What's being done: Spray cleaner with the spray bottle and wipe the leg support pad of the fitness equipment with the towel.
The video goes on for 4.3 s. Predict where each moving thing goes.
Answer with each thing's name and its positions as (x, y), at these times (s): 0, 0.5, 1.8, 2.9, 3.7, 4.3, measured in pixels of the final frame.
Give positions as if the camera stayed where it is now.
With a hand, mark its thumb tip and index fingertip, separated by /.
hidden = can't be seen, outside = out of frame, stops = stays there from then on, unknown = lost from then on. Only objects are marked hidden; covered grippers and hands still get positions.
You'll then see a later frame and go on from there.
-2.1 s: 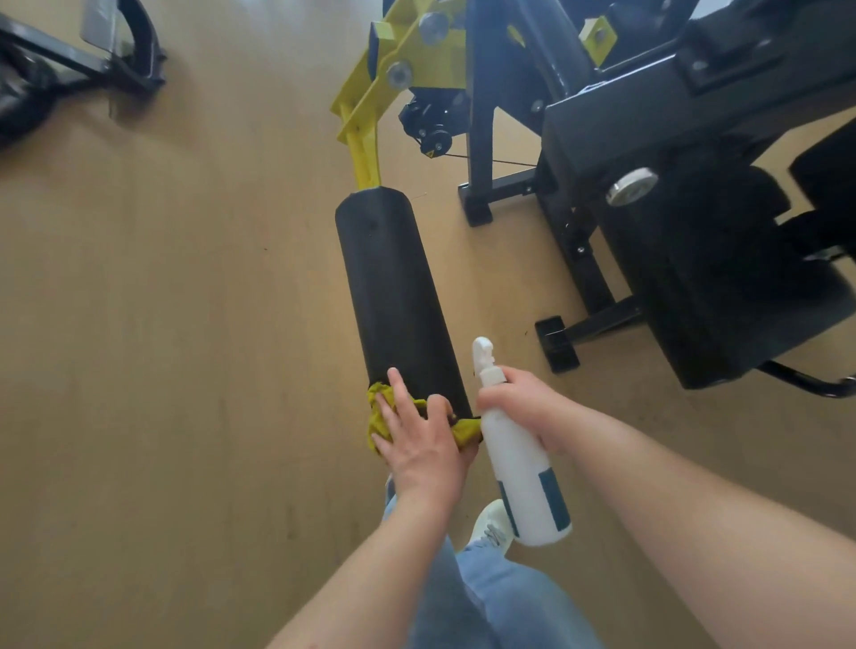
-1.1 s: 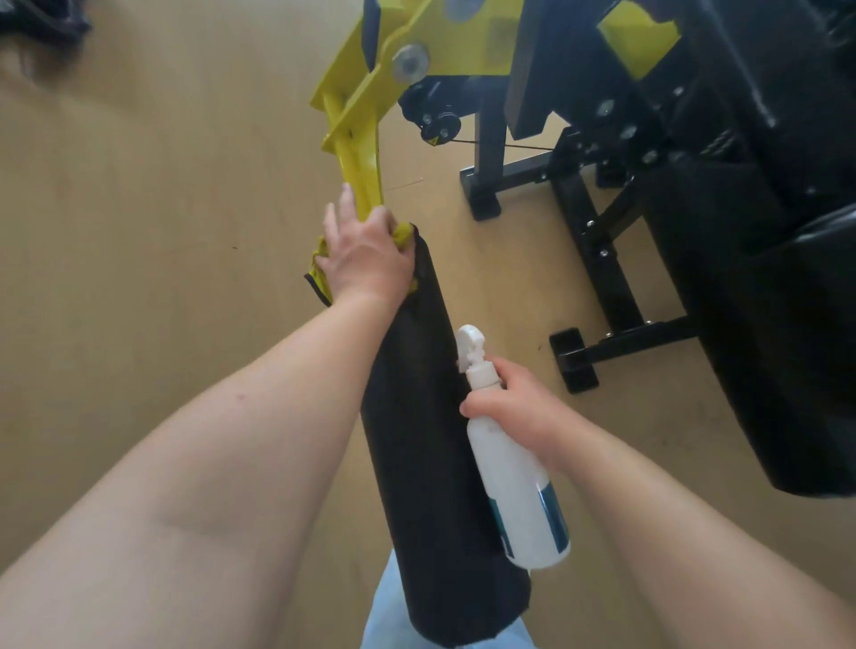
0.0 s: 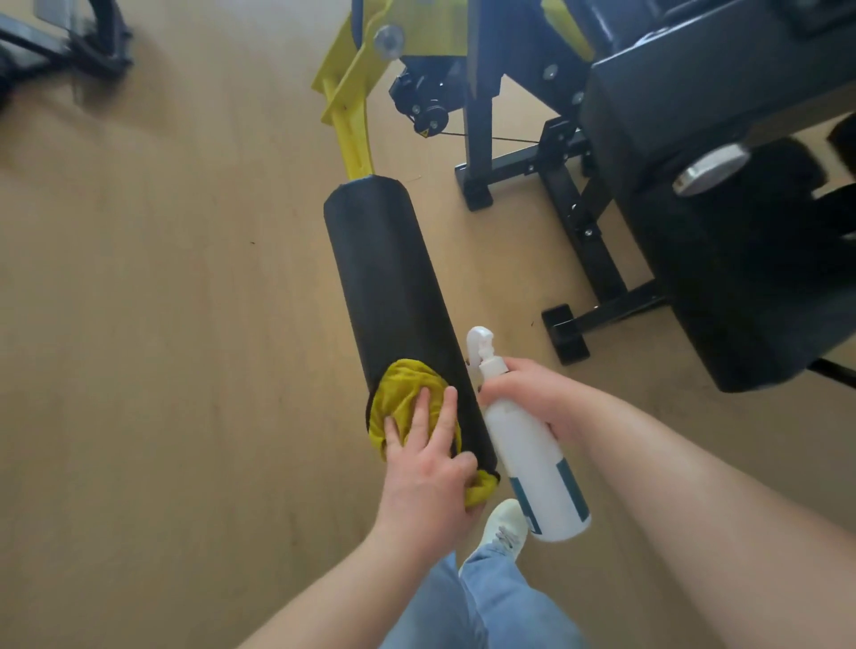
yellow towel with dark trim: (415, 408) (398, 303) (393, 412) (336, 306) (342, 310) (366, 398)
white spray bottle with teal label: (530, 450) (505, 404) (497, 406) (420, 305) (454, 352) (509, 487)
left hand: (483, 491)/(459, 493) (436, 326)/(420, 346) (461, 427)/(439, 446) (343, 274)/(337, 287) (341, 271)/(334, 278) (361, 356)/(357, 367)
right hand: (471, 399)/(476, 379) (457, 357)/(459, 343) (447, 363)/(461, 356) (370, 259)/(375, 249) (402, 304)/(402, 297) (443, 433)/(447, 421)

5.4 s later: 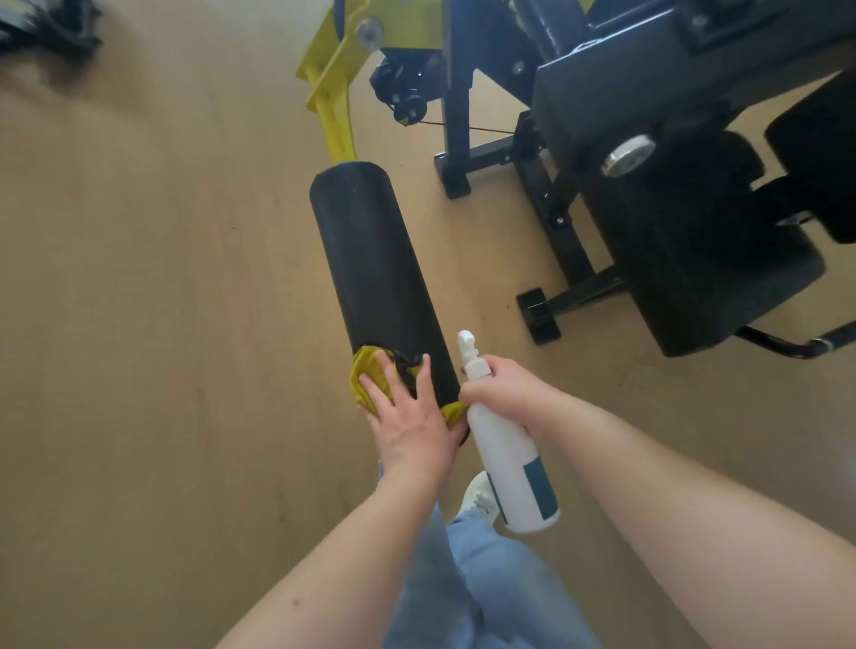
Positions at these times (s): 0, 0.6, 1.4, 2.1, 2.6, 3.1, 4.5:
yellow towel with dark trim: (388, 381) (362, 280) (344, 190) (408, 390) (404, 326) (365, 213) (300, 260)
white spray bottle with teal label: (507, 444) (457, 327) (450, 312) (498, 438) (495, 415) (447, 320) (388, 274)
left hand: (467, 405)/(420, 352) (397, 272)/(394, 270) (361, 173)/(325, 161) (439, 392)/(397, 343) (415, 309)/(403, 276) (366, 203)/(362, 168) (257, 215)/(266, 231)
right hand: (457, 393)/(464, 376) (421, 287)/(420, 272) (413, 278)/(416, 275) (448, 396)/(452, 386) (451, 373)/(456, 359) (413, 285)/(413, 266) (343, 234)/(352, 232)

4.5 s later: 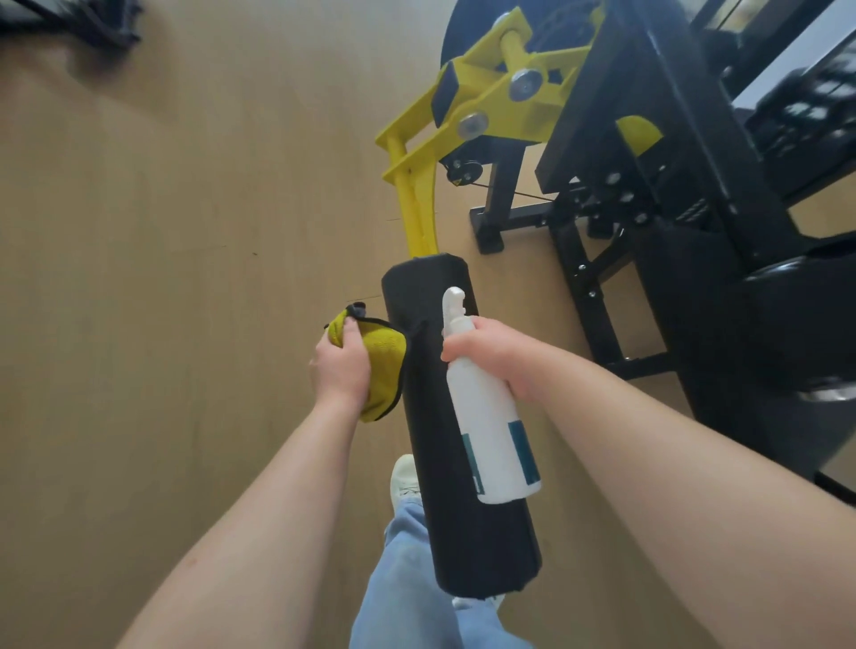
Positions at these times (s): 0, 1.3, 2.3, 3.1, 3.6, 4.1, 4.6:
yellow towel with dark trim: (376, 363) (485, 552) (447, 349) (423, 335) (459, 490) (468, 486) (440, 318)
white spray bottle with teal label: (487, 408) outside (535, 435) (526, 431) (537, 459) (549, 524) (549, 510)
left hand: (342, 314)/(340, 323) (512, 557)/(444, 521) (453, 322)/(389, 316) (415, 307)/(385, 306) (478, 493)/(419, 449) (482, 467)/(413, 452) (436, 296)/(387, 286)
right hand: (443, 358)/(446, 349) (555, 599)/(555, 570) (495, 395)/(503, 384) (479, 388)/(483, 333) (489, 416)/(490, 360) (489, 468)/(495, 420) (493, 457)/(491, 447)

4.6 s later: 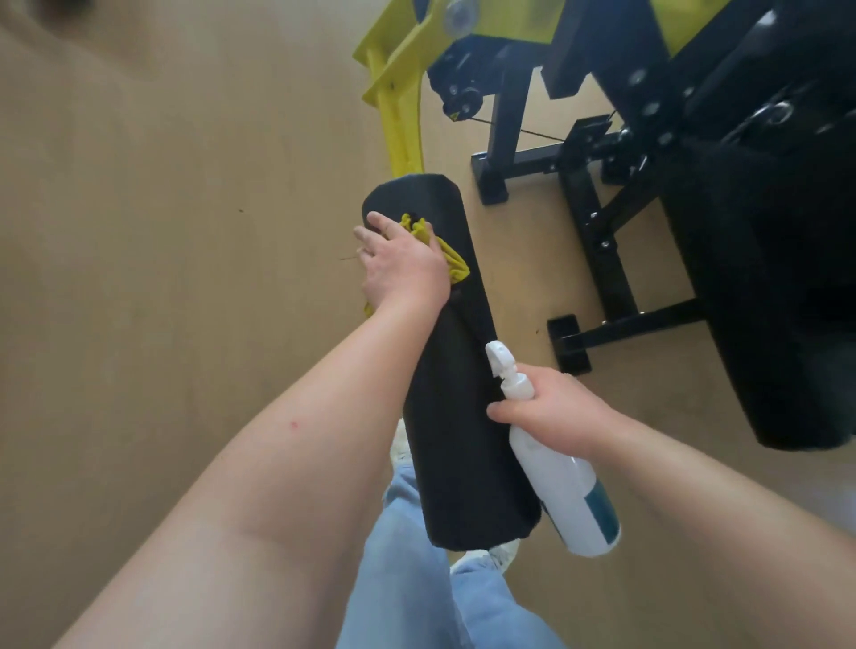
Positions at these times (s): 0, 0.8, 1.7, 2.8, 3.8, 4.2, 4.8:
yellow towel with dark trim: (428, 250) (432, 341) (389, 317) (457, 463) (465, 393) (437, 272) (416, 218)
white spray bottle with teal label: (555, 463) (545, 503) (490, 302) (628, 641) (585, 488) (542, 385) (540, 378)
left hand: (421, 221)/(365, 213) (445, 325)/(411, 270) (362, 269)/(341, 270) (433, 417)/(427, 428) (502, 395)/(486, 343) (455, 258)/(443, 213) (460, 227)/(461, 195)
right hand: (489, 405)/(487, 393) (478, 434)/(477, 360) (437, 216)/(455, 227) (534, 560)/(547, 555) (536, 410)/(531, 384) (495, 320)/(492, 309) (494, 321)/(489, 309)

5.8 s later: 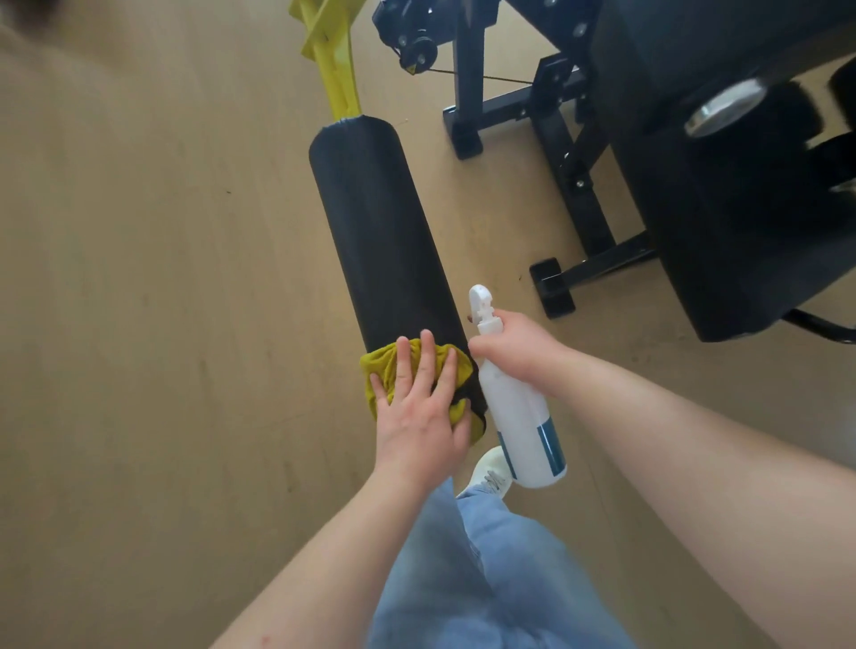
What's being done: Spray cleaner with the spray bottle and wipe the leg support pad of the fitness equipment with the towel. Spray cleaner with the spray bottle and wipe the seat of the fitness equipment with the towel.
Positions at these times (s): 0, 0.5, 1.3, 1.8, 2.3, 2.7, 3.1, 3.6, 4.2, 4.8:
yellow towel with dark trim: (420, 379) (402, 283) (365, 144) (374, 206) (510, 408) (737, 452) outside outside outside outside
white spray bottle with teal label: (516, 400) (481, 314) (458, 261) (492, 299) (623, 420) outside outside outside outside outside
left hand: (463, 403)/(447, 352) (394, 225)/(355, 191) (347, 63)/(348, 108) (429, 227)/(428, 206) (549, 386)/(551, 392) (843, 412)/(809, 428) outside outside outside outside
right hand: (466, 342)/(472, 334) (437, 272)/(439, 265) (422, 218)/(421, 215) (460, 246)/(458, 231) (586, 344)/(578, 301) outside outside outside outside outside

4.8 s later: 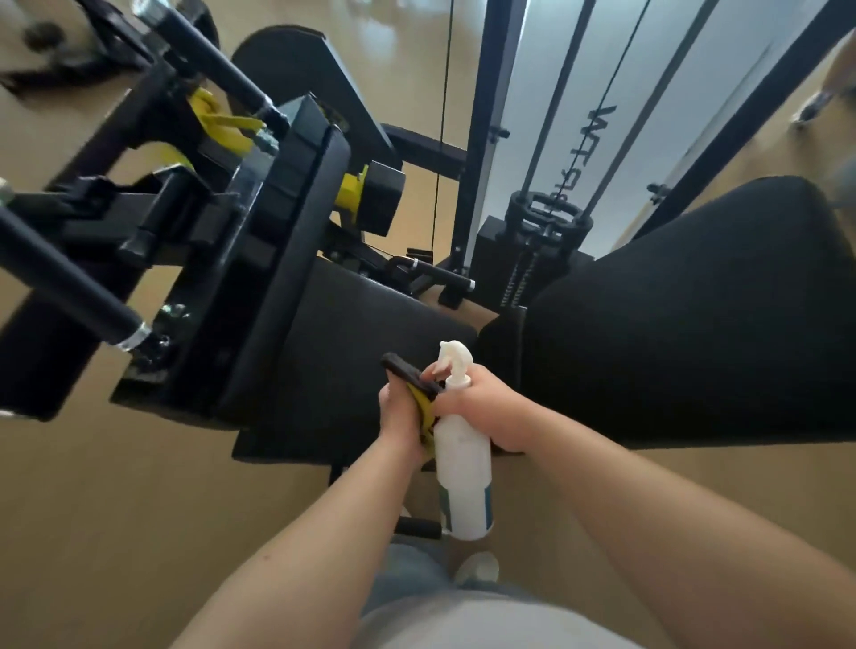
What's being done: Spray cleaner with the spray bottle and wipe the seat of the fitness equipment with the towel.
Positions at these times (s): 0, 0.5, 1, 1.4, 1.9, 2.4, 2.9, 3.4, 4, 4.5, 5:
yellow towel with dark trim: (417, 397) (397, 351) (342, 361) (342, 361) (342, 361) (400, 343) (406, 353) (380, 357) (350, 347) (355, 350) (349, 334)
white spray bottle with teal label: (463, 452) (482, 419) (452, 392) (444, 381) (450, 381) (446, 371) (437, 367) (416, 353) (362, 309) (402, 347) (410, 361)
left hand: (398, 359)/(429, 376) (394, 348)/(374, 311) (428, 342)/(410, 340) (425, 317)/(414, 335) (398, 356)/(365, 326) (408, 381)/(396, 350) (394, 377)/(400, 358) (377, 384)/(377, 359) (351, 369)/(341, 345) (361, 374)/(348, 349) (349, 345)/(334, 333)
right hand: (434, 407)/(422, 382) (433, 375)/(443, 359) (409, 364)/(408, 364) (415, 366)/(406, 355) (419, 357)/(426, 339) (433, 339)/(440, 334) (416, 337)/(419, 334) (389, 329)/(392, 324) (333, 290)/(340, 286) (375, 324)/(377, 324) (387, 334)/(390, 330)

